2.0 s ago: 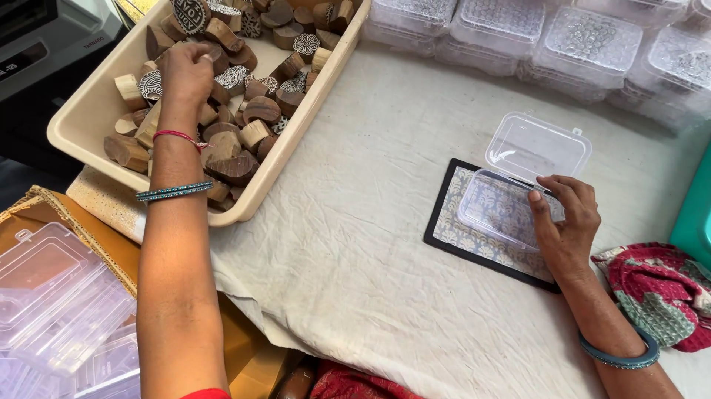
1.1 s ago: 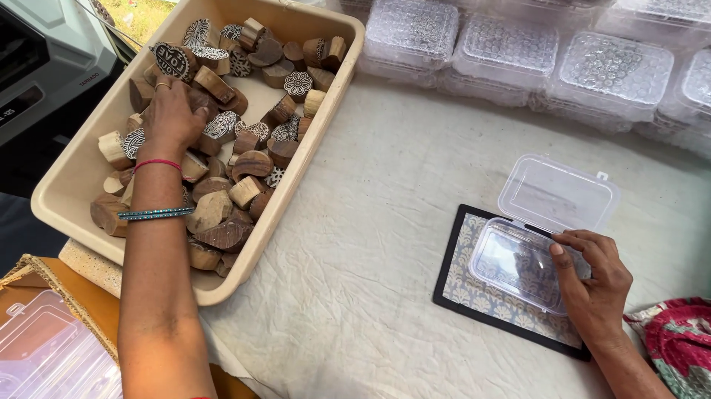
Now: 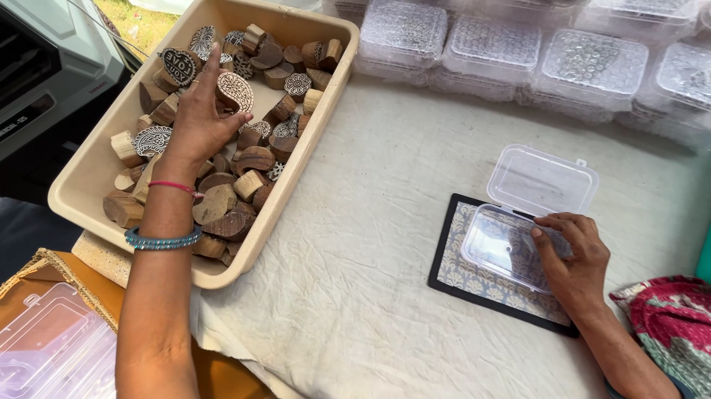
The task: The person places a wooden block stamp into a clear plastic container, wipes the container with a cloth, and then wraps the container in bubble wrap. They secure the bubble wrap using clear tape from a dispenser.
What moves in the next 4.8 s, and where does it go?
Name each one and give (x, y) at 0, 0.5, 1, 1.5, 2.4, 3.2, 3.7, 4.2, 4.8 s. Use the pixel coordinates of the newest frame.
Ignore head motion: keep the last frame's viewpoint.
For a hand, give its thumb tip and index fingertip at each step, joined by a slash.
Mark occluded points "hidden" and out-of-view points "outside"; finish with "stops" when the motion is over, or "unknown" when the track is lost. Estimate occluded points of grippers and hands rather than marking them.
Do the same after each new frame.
paisley wooden block stamp: (233, 93) (383, 125) (510, 278) (498, 316) (487, 221) (511, 213) (549, 242) (555, 238) (562, 239)
clear plastic hinged container: (514, 242) (544, 260) (555, 245) stops
red and green patterned cloth: (672, 327) (672, 327) (695, 317) (603, 308) (497, 264) (512, 285) (546, 300) (602, 272) outside
left hand: (250, 120)/(213, 46) (406, 162)/(386, 101) (520, 321)/(507, 232) (471, 276)/(523, 265) (476, 176)/(509, 206) (488, 163)/(533, 198) (545, 208)/(576, 215) (570, 233)/(553, 239) (572, 226)/(562, 201)
right hand: (535, 231)/(535, 222) (549, 220)/(551, 212) (621, 343)/(650, 310) (632, 322)/(630, 304) (482, 282)/(495, 273) (512, 305)/(526, 299) (536, 293)/(548, 284) (565, 264)/(615, 233) (592, 308)/(661, 246)

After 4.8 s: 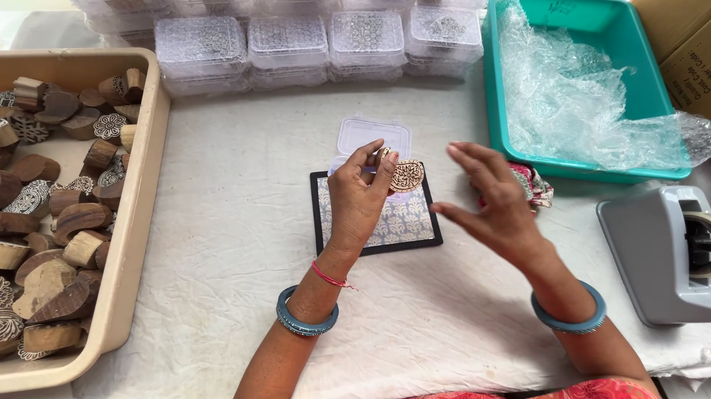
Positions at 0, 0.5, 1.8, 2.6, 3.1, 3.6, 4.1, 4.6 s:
paisley wooden block stamp: (403, 174) (412, 159) (372, 182) stops
clear plastic hinged container: (374, 164) (366, 187) (358, 183) (365, 183) (372, 185) (374, 181) (369, 183) (370, 186)
left hand: (396, 156)/(387, 142) (358, 209)/(344, 199) (344, 219)/(336, 211) (344, 218)/(325, 176) (326, 163)/(331, 143) (350, 183)/(348, 159) (363, 224)/(349, 164) (363, 230)/(349, 164)
right hand: (432, 212)/(448, 147) (402, 175)/(416, 150) (366, 201)/(379, 185) (417, 121)/(407, 116) (416, 179)/(407, 166) (408, 193)/(403, 167) (397, 213)/(397, 157) (394, 222)/(393, 160)

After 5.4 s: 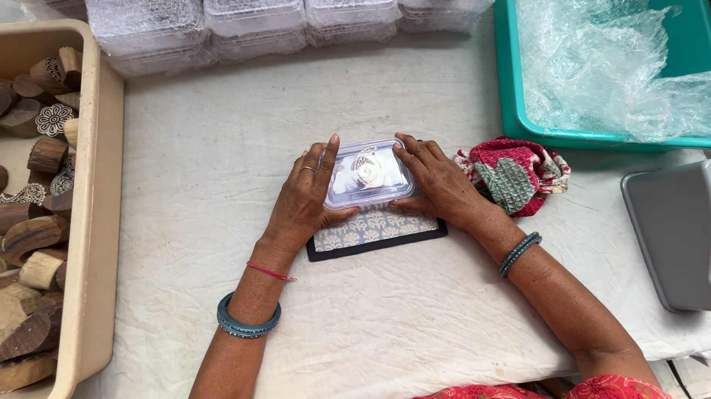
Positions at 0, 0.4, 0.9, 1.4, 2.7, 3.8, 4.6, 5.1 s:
clear bubble wrap sheet: (587, 67) (587, 67) (587, 67) (587, 67) (564, 49) outside outside outside
clear bubble wrap sheet: (667, 109) (667, 109) (667, 109) (667, 109) (667, 109) outside outside (665, 90)
left hand: (359, 219)/(336, 138) (367, 226)/(337, 142) (364, 206)/(348, 155) (368, 209)/(363, 166) (524, 97)/(515, 56) outside outside outside
right hand: (392, 210)/(396, 145) (394, 214)/(404, 134) (381, 208)/(390, 152) (594, 39)/(608, 23) (560, 45)/(569, 9) outside outside (688, 62)/(695, 56)

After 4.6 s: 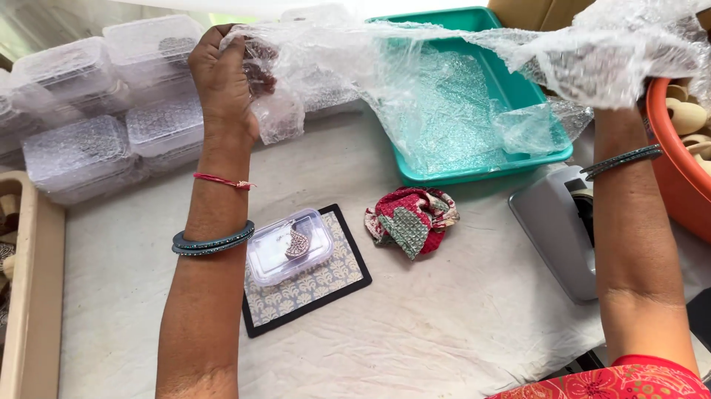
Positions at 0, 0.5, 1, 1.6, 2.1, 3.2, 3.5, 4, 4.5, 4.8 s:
clear bubble wrap sheet: (372, 72) (263, 97) (191, 102) (85, 158) (121, 176) (143, 272) (147, 283) (180, 261) (251, 265) (232, 274)
clear bubble wrap sheet: (578, 72) (514, 116) (439, 121) (460, 91) (444, 104) stops
left hand: (240, 31)/(253, 27) (93, 82)/(120, 64) (71, 114)/(97, 81) outside outside/(4, 164) (67, 265)/outside (246, 272)/(210, 242) (174, 315)/(180, 307) (240, 365)/(247, 357) (225, 371)/(232, 364)
right hand: (592, 21)/(584, 24) (515, 95)/(519, 89) (365, 133)/(355, 127) (469, 141)/(461, 118) (265, 199)/(263, 149) (260, 196)/(245, 172) (252, 198)/(239, 182) (306, 158)/(299, 145) (339, 192)/(338, 172) (299, 181)/(304, 147)

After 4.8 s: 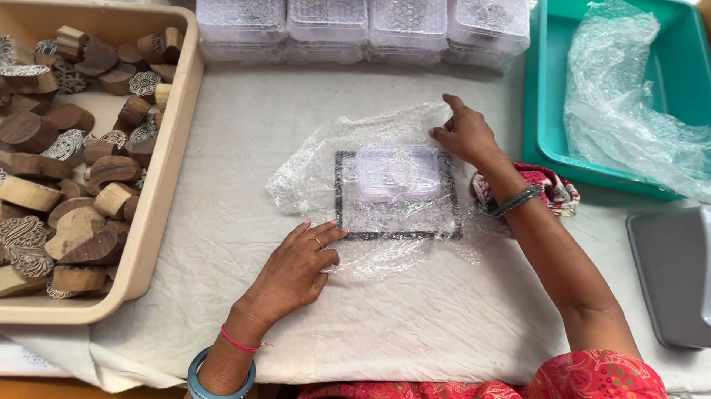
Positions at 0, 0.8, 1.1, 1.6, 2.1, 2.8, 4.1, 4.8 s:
red and green patterned cloth: (531, 193) (531, 193) (531, 193) (531, 193) (531, 193) (531, 193) (613, 226) (619, 233)
clear bubble wrap sheet: (378, 188) (404, 180) (401, 182) (401, 177) (407, 180) (408, 169) (416, 175) (410, 193)
left hand: (322, 271)/(331, 268) (346, 290)/(343, 272) (346, 283)/(339, 273) (346, 283)/(340, 272) (339, 284)/(335, 271) (360, 208)/(350, 185) (370, 252)/(356, 174) (371, 255)/(354, 174)
right hand: (433, 130)/(449, 99) (399, 176)/(388, 159) (348, 174)/(323, 176) (334, 158)/(338, 153) (358, 87)/(354, 88) (439, 230)/(446, 159) (592, 273)/(602, 232) (521, 297)/(507, 267)

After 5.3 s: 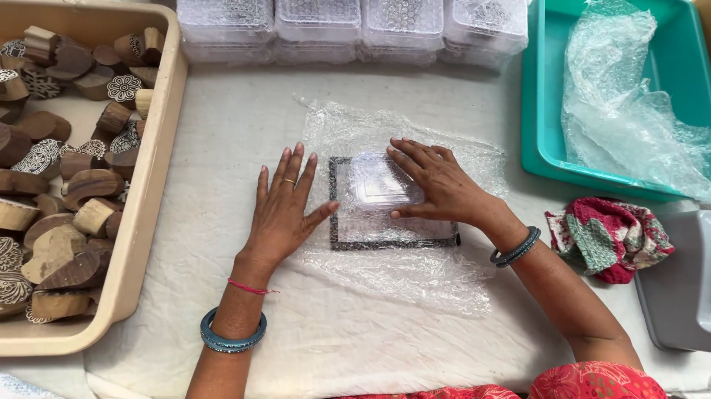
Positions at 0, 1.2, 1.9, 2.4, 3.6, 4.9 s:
clear plastic hinged container: (389, 181) (390, 180) (403, 174) (396, 172) (399, 176) (400, 182)
clear bubble wrap sheet: (398, 202) (400, 194) (403, 197) (397, 168) (399, 190) (405, 196)
left hand: (345, 221)/(317, 158) (392, 215)/(382, 142) (391, 204)/(362, 124) (338, 138)/(339, 151) (380, 206)/(384, 178) (404, 208)/(393, 196)
right hand: (392, 220)/(391, 150) (397, 222)/(393, 150) (428, 197)/(443, 128) (459, 144)/(464, 149) (464, 205)/(452, 204) (430, 254)/(410, 228)

